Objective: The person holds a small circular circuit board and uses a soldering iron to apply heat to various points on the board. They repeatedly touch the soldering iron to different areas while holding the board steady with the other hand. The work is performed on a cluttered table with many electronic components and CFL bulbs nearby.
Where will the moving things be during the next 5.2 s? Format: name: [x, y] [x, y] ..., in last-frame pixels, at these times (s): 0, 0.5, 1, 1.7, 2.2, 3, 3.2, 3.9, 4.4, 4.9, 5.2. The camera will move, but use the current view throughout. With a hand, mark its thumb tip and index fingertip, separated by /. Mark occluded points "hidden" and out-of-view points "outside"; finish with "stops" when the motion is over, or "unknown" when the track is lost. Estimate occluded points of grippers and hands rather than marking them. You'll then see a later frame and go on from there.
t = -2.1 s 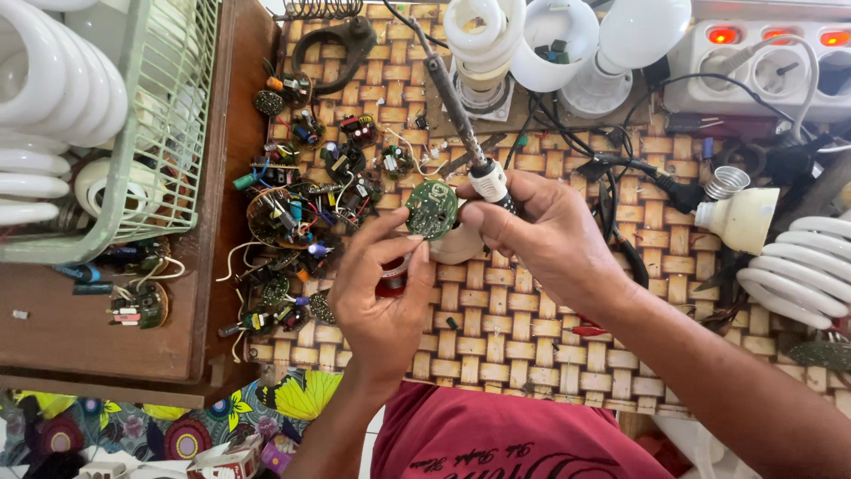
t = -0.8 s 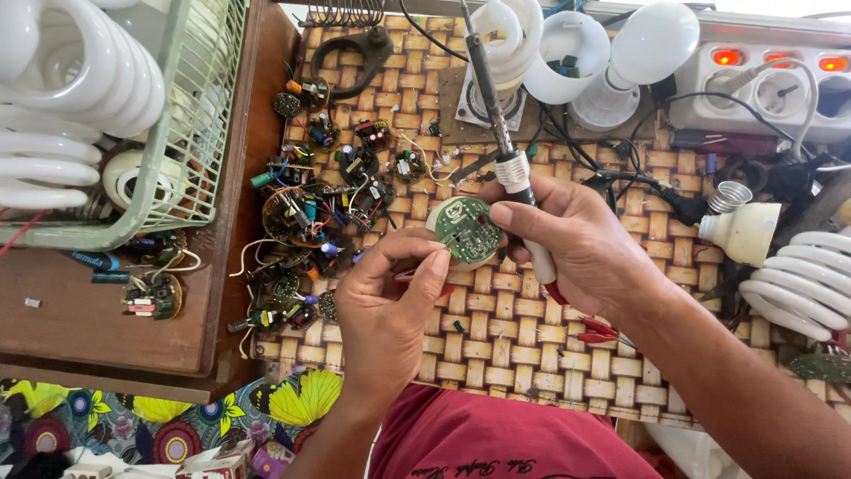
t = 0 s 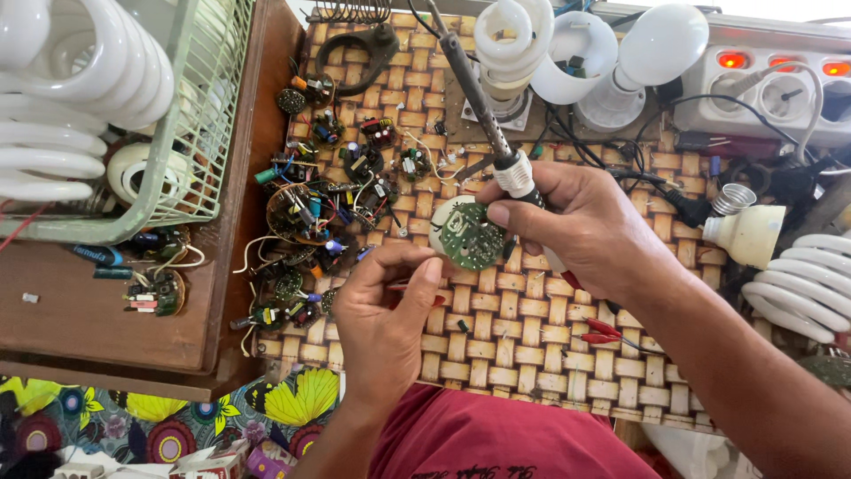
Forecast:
round green circuit board: [472, 236] [476, 213] [481, 226] [477, 225] [475, 224] [475, 224] [475, 224] [478, 228] stops
soldering iron: [507, 160] [498, 134] [492, 146] [473, 156] [512, 223] [557, 240] [582, 208] [530, 165] [641, 238] [536, 203] [525, 186]
red and white solder spool: [415, 293] [401, 287] [403, 285] [410, 290] [443, 324] [417, 316] [414, 293] [457, 296] hidden hidden hidden
left hand: [437, 264]/[431, 258] [433, 260]/[423, 243] [440, 264]/[433, 252] [449, 266]/[440, 254] [492, 296]/[475, 287] [472, 289]/[466, 283] [457, 262]/[450, 251] [483, 259]/[477, 258] [485, 253]/[478, 252] [498, 258]/[492, 251] [502, 257]/[499, 251]
right hand: [493, 208]/[479, 202] [485, 181]/[470, 173] [486, 196]/[474, 190] [476, 200]/[470, 189] [511, 290]/[495, 258] [542, 292]/[539, 264] [557, 252]/[562, 237] [514, 212]/[511, 191] [651, 259]/[650, 209] [523, 240]/[528, 228] [517, 228]/[504, 197]

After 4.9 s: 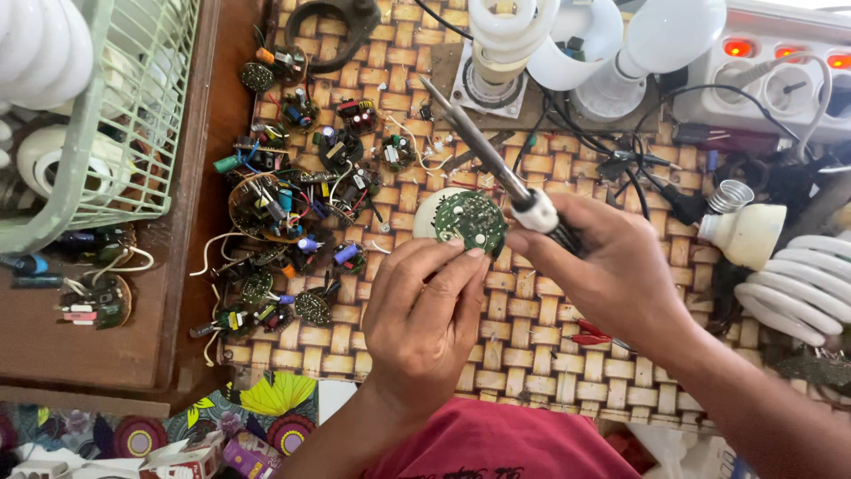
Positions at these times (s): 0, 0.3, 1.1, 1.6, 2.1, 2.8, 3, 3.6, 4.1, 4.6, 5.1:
round green circuit board: [469, 224] [467, 223] [469, 222] [470, 220] [469, 221] [469, 219] [470, 220] [471, 222] [465, 226] [419, 195] [431, 194]
soldering iron: [525, 200] [514, 180] [618, 221] [651, 249] [648, 247] [642, 254] [642, 253] [638, 255] [505, 177] [446, 133] [459, 123]
left hand: [485, 263]/[478, 255] [489, 262]/[486, 256] [492, 257]/[482, 251] [492, 252]/[484, 248] [491, 255]/[483, 250] [484, 257]/[478, 256] [487, 259]/[480, 254] [485, 256]/[478, 258] [479, 266]/[474, 266] [435, 225]/[427, 226] [446, 227]/[438, 228]
right hand: [511, 239]/[515, 226] [505, 226]/[490, 192] [631, 235]/[632, 193] [655, 268]/[671, 232] [650, 266]/[667, 232] [648, 268]/[664, 240] [647, 268]/[663, 240] [646, 273]/[672, 246] [499, 218]/[492, 205] [445, 174]/[430, 156] [454, 167]/[448, 154]

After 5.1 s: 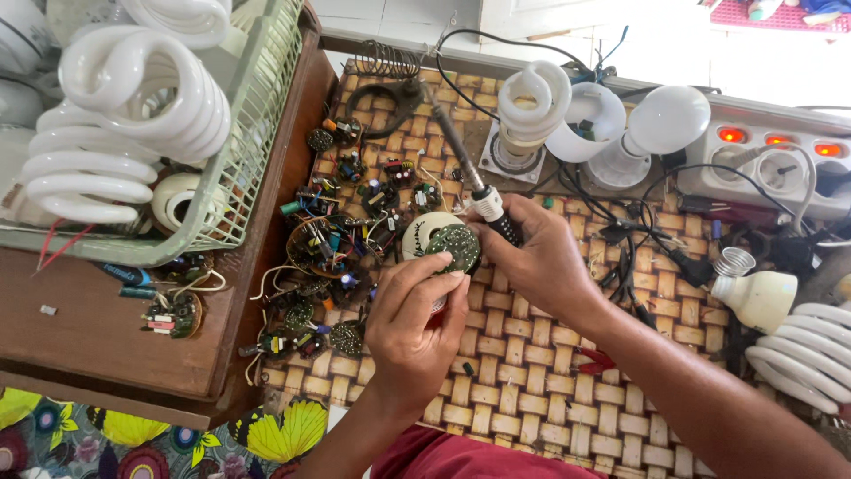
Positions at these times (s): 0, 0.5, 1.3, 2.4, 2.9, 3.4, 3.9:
round green circuit board: [453, 249] [455, 250] [448, 242] [442, 223] [459, 232] [450, 212] [446, 214]
soldering iron: [480, 192] [493, 189] [489, 190] [545, 221] [572, 236] [573, 231] [580, 245]
cream plastic bulb base with handwriting: [431, 239] [431, 239] [434, 251] [433, 240] [443, 218] [439, 209] [438, 214]
left hand: [465, 278]/[458, 278] [450, 314]/[438, 309] [469, 270]/[441, 213] [477, 247]/[430, 196] [490, 257]/[453, 209] [475, 227]/[442, 184] [478, 234]/[435, 188]
right hand: [474, 227]/[469, 216] [485, 225]/[479, 215] [480, 222]/[475, 224] [559, 241]/[558, 214] [576, 250]/[583, 227] [578, 245]/[579, 220] [582, 257]/[595, 234]

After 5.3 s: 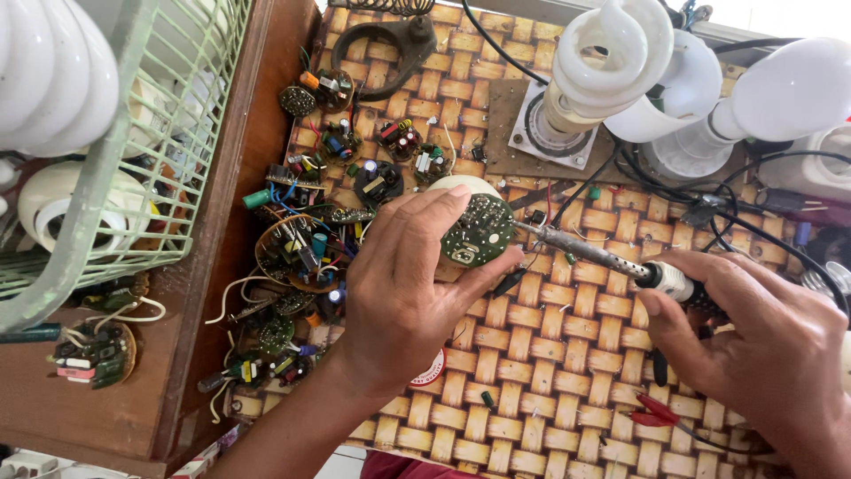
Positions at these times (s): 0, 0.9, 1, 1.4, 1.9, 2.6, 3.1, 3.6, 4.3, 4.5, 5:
round green circuit board: [476, 230] [477, 226] [477, 228] [478, 231] [477, 232] [478, 231] [476, 228] [476, 222] [474, 214] [470, 212] [480, 224]
soldering iron: [648, 274] [646, 272] [646, 273] [652, 278] [649, 275] [647, 274] [668, 264] [653, 271] [658, 260] [659, 263] [657, 275]
cream plastic bulb base with handwriting: [464, 216] [466, 217] [466, 218] [468, 218] [469, 218] [473, 218] [474, 217] stops
left hand: [524, 252]/[466, 199] [520, 254]/[464, 194] [521, 256]/[461, 195] [520, 259]/[464, 199] [520, 256]/[465, 205] [517, 254]/[466, 203] [516, 256]/[463, 199] [518, 256]/[460, 188] [501, 252]/[453, 173] [490, 253]/[450, 167] [513, 260]/[462, 188]
right hand: [647, 287]/[670, 259] [642, 282]/[658, 253] [643, 279]/[657, 253] [649, 284]/[663, 255] [648, 281]/[660, 261] [648, 283]/[664, 263] [671, 279]/[685, 247] [647, 286]/[668, 250] [652, 277]/[677, 237] [654, 283]/[677, 245] [644, 290]/[666, 255]

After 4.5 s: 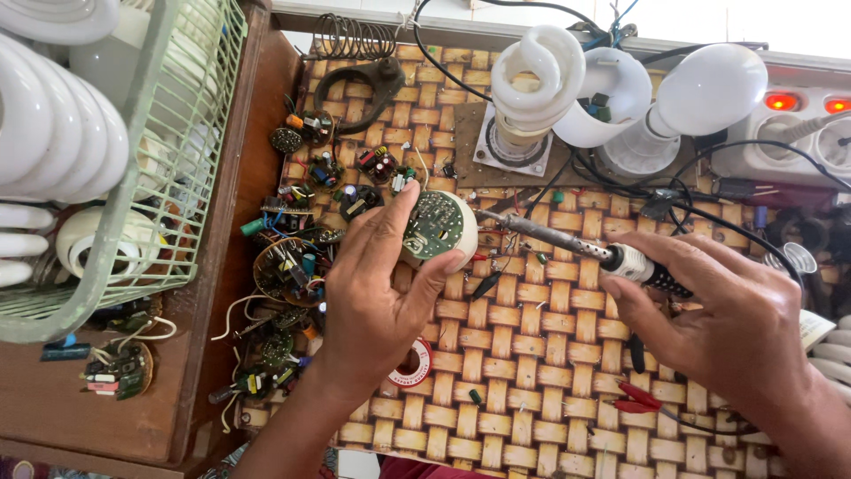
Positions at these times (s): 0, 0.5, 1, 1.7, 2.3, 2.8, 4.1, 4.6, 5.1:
round green circuit board: [431, 225] [440, 234] [442, 239] [443, 238] [448, 244] stops
soldering iron: [613, 257] [612, 268] [619, 262] [613, 269] [611, 273] [608, 271] [609, 274] [614, 276] [603, 280]
left hand: [452, 260]/[409, 188] [475, 264]/[419, 204] [476, 261]/[424, 211] [480, 263]/[425, 213] [486, 262]/[428, 220] [485, 266]/[429, 223] [483, 271]/[434, 210] [485, 274]/[434, 212] [489, 274]/[435, 212]
right hand: [611, 276]/[626, 239] [603, 283]/[618, 249] [620, 275]/[636, 246] [607, 287]/[629, 256] [608, 289]/[628, 261] [609, 283]/[626, 259] [606, 288]/[624, 262] [612, 292]/[627, 257] [603, 293]/[615, 263]

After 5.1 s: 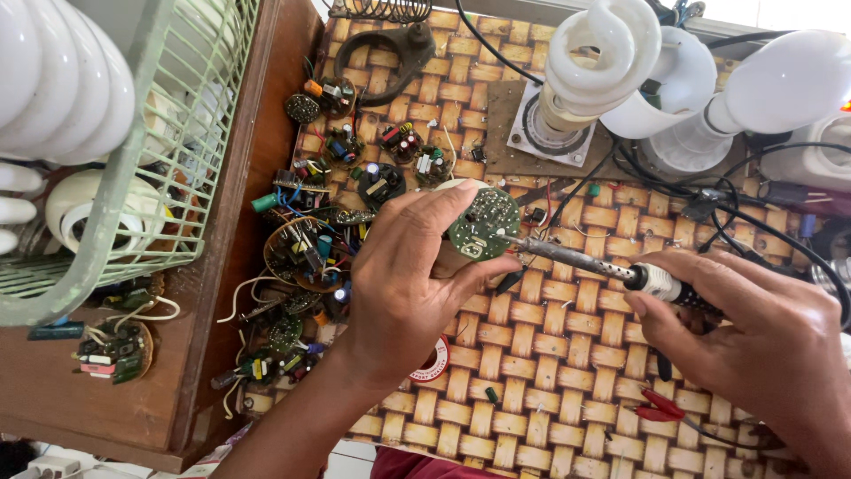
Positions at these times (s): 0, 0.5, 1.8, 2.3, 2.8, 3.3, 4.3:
soldering iron: [636, 277] [636, 278] [656, 265] [639, 268] stops
left hand: [518, 263]/[469, 191] [517, 264]/[469, 191] [517, 258]/[481, 194] [517, 258]/[474, 203] [519, 260]/[475, 208] stops
right hand: [634, 290]/[651, 259] [629, 292]/[650, 261] [651, 275]/[672, 246] [638, 281]/[655, 252] [635, 283]/[648, 248] [633, 283]/[648, 248] [628, 295]/[649, 258]

